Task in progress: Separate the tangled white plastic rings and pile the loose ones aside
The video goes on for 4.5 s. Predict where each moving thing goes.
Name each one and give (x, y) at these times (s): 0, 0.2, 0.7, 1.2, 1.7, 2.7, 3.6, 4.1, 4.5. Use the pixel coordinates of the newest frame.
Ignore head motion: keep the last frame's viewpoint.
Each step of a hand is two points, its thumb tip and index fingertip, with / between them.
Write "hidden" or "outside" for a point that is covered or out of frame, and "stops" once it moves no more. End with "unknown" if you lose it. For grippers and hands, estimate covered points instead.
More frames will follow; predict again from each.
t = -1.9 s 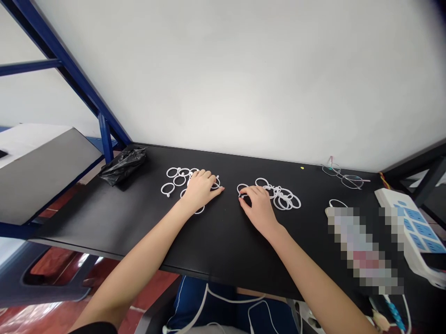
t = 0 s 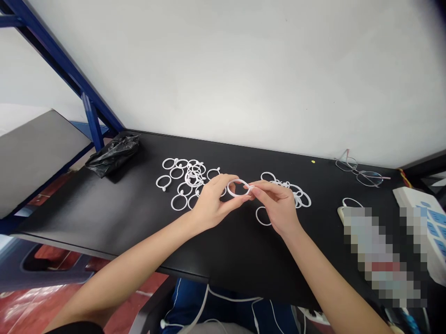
white plastic ring: (238, 187) (236, 187) (234, 192) (235, 193) (234, 194) (231, 184) (225, 187) (224, 185) hidden
white plastic ring: (263, 215) (263, 215) hidden hidden hidden hidden hidden (248, 190) (240, 190)
left hand: (248, 195)/(242, 184) (245, 194)/(242, 185) (241, 185)/(235, 200) (242, 185)/(236, 203) (242, 186)/(235, 205) (236, 176)/(233, 192) (232, 194)/(222, 184) (230, 184)/(226, 177) (239, 197)/(239, 194)
right hand: (252, 189)/(249, 188) (249, 189)/(246, 188) (251, 194)/(244, 205) (252, 197)/(249, 208) (252, 197)/(248, 210) (255, 188)/(267, 208) (246, 192)/(260, 205) (253, 191)/(245, 184) (251, 194)/(244, 186)

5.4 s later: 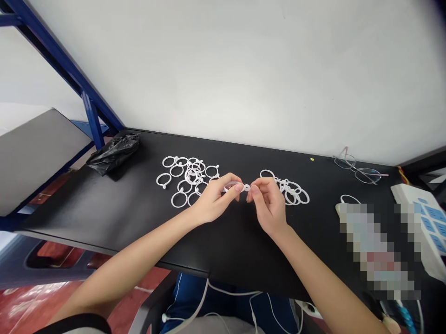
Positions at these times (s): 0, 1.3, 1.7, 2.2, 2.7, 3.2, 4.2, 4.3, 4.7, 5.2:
white plastic ring: (238, 188) (238, 194) (238, 194) (238, 194) (230, 185) (228, 188) (229, 188) (229, 188) hidden hidden
white plastic ring: (267, 175) (267, 175) (267, 175) (267, 175) (267, 175) (267, 175) (259, 176) (253, 178) (239, 187) (241, 188)
left hand: (243, 183)/(243, 190) (238, 182)/(238, 197) (238, 182)/(238, 198) (237, 182)/(238, 198) (244, 189)/(234, 183) (238, 195)/(231, 186) (236, 190)/(237, 177) (236, 190)/(238, 178) (236, 191)/(237, 187) (235, 193)/(237, 191)
right hand: (252, 186)/(252, 187) (248, 194)/(245, 204) (249, 195)/(246, 205) (248, 195)/(244, 205) (248, 183)/(247, 178) (247, 186)/(248, 179) (247, 189)/(247, 183) (246, 191)/(245, 185) (241, 196)/(237, 194) (242, 196)/(241, 197)

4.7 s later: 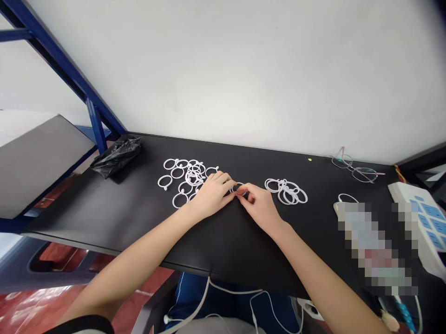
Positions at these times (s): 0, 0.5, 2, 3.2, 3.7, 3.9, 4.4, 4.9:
white plastic ring: (238, 187) (240, 188) (241, 182) (238, 198) (235, 191) stops
left hand: (235, 191)/(236, 187) (234, 193)/(236, 192) (243, 185)/(239, 182) (245, 187)/(236, 203) (248, 194)/(242, 197) (246, 193)/(242, 195) (238, 184)/(230, 201) (233, 182)/(229, 199)
right hand: (240, 196)/(237, 195) (241, 196)/(240, 197) (252, 178)/(247, 182) (248, 189)/(238, 181) (249, 188)/(248, 191) (247, 188)/(248, 191) (246, 191)/(244, 203) (244, 190)/(244, 200)

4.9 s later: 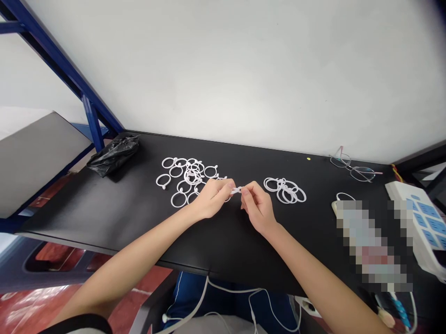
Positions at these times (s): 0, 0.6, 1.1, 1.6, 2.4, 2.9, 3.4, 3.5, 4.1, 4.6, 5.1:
white plastic ring: (234, 191) (229, 191) (231, 197) stops
white plastic ring: (270, 184) (263, 185) (258, 186) (255, 186) (247, 188) (241, 189) (237, 186) stops
left hand: (233, 180)/(228, 198) (239, 195)/(230, 189) (236, 191)/(232, 188) (239, 191)/(237, 185) (244, 197)/(243, 194) (236, 187)/(245, 180) (236, 184)/(244, 180) (237, 184)/(243, 180) (244, 194)/(242, 187) (246, 193)/(233, 187) (245, 193)/(231, 189)
right hand: (243, 189)/(243, 199) (246, 185)/(256, 169) (260, 188)/(246, 176) (266, 182)/(257, 183) (251, 181)/(258, 176) (241, 184)/(243, 183) (236, 189)/(238, 183) (236, 189)/(236, 180) (243, 183)/(242, 185) (244, 183)/(243, 188) (244, 183)/(243, 190)

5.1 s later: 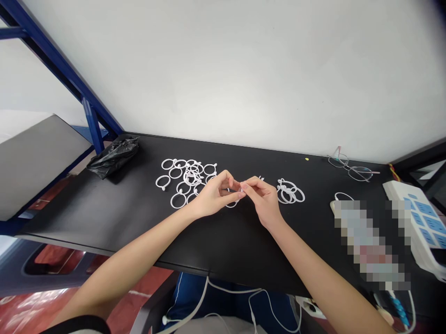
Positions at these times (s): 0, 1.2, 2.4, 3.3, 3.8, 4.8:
white plastic ring: (235, 188) (229, 190) (228, 197) stops
white plastic ring: (261, 179) (248, 183) (243, 184) (233, 179) (232, 182) (231, 188)
left hand: (244, 193)/(230, 189) (235, 193)/(237, 186) (241, 186)/(240, 190) (229, 172)/(238, 171) (231, 173)/(239, 178) (232, 177)/(235, 191)
right hand: (242, 184)/(242, 190) (249, 189)/(241, 183) (250, 182)/(249, 181) (242, 187)/(240, 184) (238, 191)/(240, 187) (239, 196)/(240, 204)

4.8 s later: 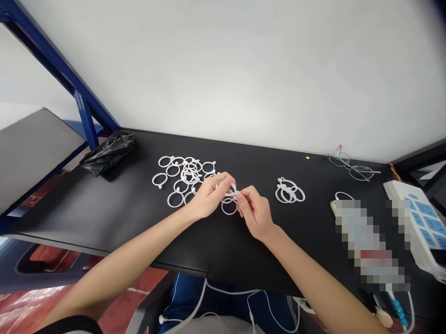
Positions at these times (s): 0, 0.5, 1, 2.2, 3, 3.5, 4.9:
tangled bunch of white rings: (289, 190) (289, 190) (289, 190) (265, 183) (245, 193) (246, 194) (244, 204)
left hand: (232, 176)/(234, 190) (232, 178)/(231, 191) (243, 197)/(234, 193) (243, 200)/(238, 190) (242, 198)/(249, 189) (245, 207)/(253, 187) (248, 224)/(249, 207)
right hand: (238, 196)/(239, 204) (239, 196)/(239, 205) (255, 182)/(260, 200) (260, 175)/(262, 168) (239, 192)/(242, 177) (244, 192)/(239, 186) (248, 197)/(235, 188)

